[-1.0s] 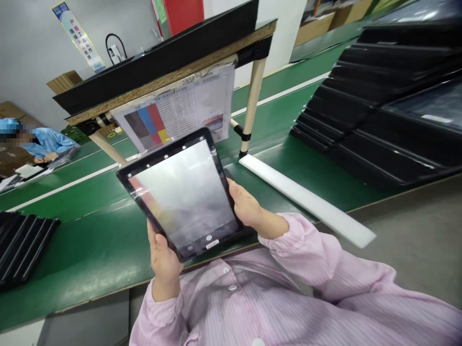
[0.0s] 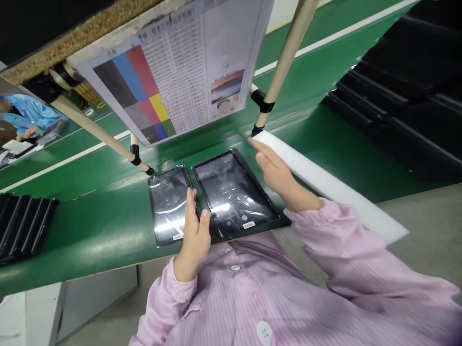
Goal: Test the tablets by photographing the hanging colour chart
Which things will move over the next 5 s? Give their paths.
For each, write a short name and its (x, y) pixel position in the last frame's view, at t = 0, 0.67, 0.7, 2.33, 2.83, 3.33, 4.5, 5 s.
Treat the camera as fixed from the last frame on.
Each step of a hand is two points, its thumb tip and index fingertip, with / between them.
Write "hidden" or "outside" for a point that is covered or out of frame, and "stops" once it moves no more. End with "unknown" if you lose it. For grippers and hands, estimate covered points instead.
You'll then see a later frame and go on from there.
black tablet with white label: (232, 193) (232, 193) (232, 193) (202, 193) (176, 205) (202, 220) hidden hidden
left hand: (203, 210)/(190, 189) (170, 210)/(167, 200) (171, 211)/(168, 199) (190, 215)/(170, 193) (149, 213)/(151, 204) (178, 216)/(175, 203) (190, 207)/(186, 201) (187, 213)/(188, 202)
right hand: (252, 155)/(240, 144) (249, 184)/(238, 183) (251, 184)/(240, 185) (228, 181)/(224, 162) (184, 194)/(190, 178) (224, 208)/(228, 180) unknown

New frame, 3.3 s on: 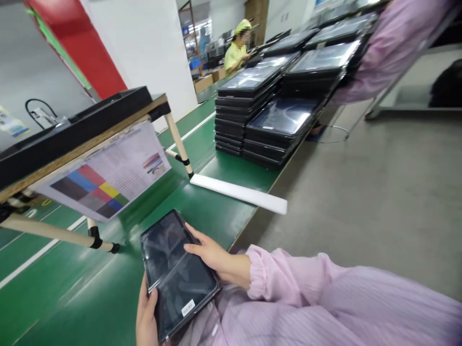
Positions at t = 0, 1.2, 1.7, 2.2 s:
left hand: (153, 283)/(148, 271) (165, 267)/(160, 263) (165, 276)/(162, 262) outside

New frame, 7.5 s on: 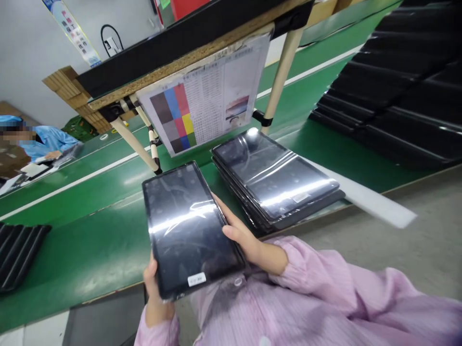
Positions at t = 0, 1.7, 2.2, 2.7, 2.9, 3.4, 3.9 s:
black tablet with white label: (191, 229) (188, 210) hidden hidden hidden hidden hidden
black tablet with white label: (273, 175) (241, 180) (196, 207) (201, 208) stops
left hand: (152, 260)/(161, 249) (229, 217)/(225, 193) (177, 233)/(172, 223) (203, 197)/(192, 180) (205, 164)/(203, 162) (206, 164)/(204, 165) (201, 191)/(205, 186)

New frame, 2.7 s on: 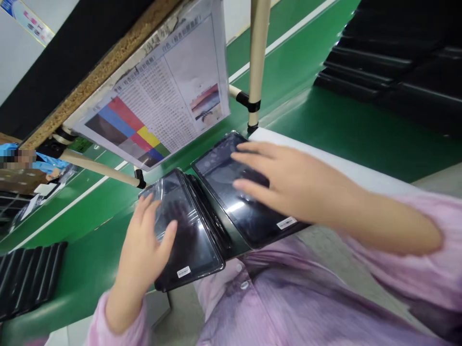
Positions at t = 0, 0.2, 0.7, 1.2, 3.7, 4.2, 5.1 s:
white foam strip: (339, 166) (339, 166) (339, 166) (339, 166) (240, 183) (287, 169) (391, 138)
left hand: (174, 221)/(163, 202) (182, 174)/(182, 170) (183, 174)/(183, 174) (165, 221)/(174, 210) (171, 295)/(177, 267) (100, 310)/(116, 283) (301, 225)/(301, 202)
right hand: (232, 184)/(226, 157) (238, 155)/(237, 135) unknown

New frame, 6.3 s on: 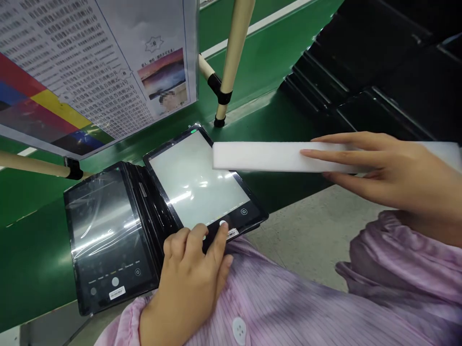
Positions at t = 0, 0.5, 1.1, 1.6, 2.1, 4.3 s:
white foam strip: (334, 157) (333, 159) (290, 162) (301, 177) stops
black tablet with white label: (110, 238) (110, 238) (110, 238) (110, 238) (110, 238) (103, 201)
black tablet with white label: (204, 186) (204, 186) (204, 186) (204, 187) (216, 188) (216, 188)
left hand: (220, 250)/(225, 227) (211, 267)/(220, 244) (210, 269)/(219, 246) (137, 306)/(144, 296) (130, 298)/(134, 273) (143, 267)/(15, 301)
right hand: (324, 167)/(298, 155) (319, 168)/(296, 157) (272, 166)/(270, 147) (239, 209)/(231, 162) (215, 224)/(204, 187) unknown

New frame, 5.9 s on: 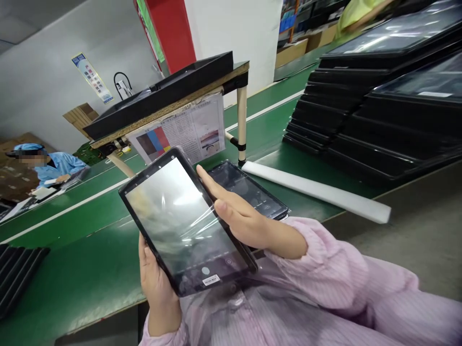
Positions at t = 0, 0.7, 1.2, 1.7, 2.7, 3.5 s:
black tablet with white label: (186, 223) (177, 226) (180, 218) stops
black tablet with white label: (245, 192) (245, 192) (245, 192) (239, 193) (184, 189) (183, 183)
left hand: (146, 245)/(142, 230) (146, 220)/(147, 215) (236, 241)/(226, 218) (235, 234)/(220, 208) (208, 237)/(155, 228) (211, 236)/(157, 226)
right hand: (213, 198)/(194, 167) (244, 170)/(241, 165) (260, 182)/(255, 177) (249, 173)/(240, 169) (225, 183)/(204, 186) (233, 184)/(206, 188)

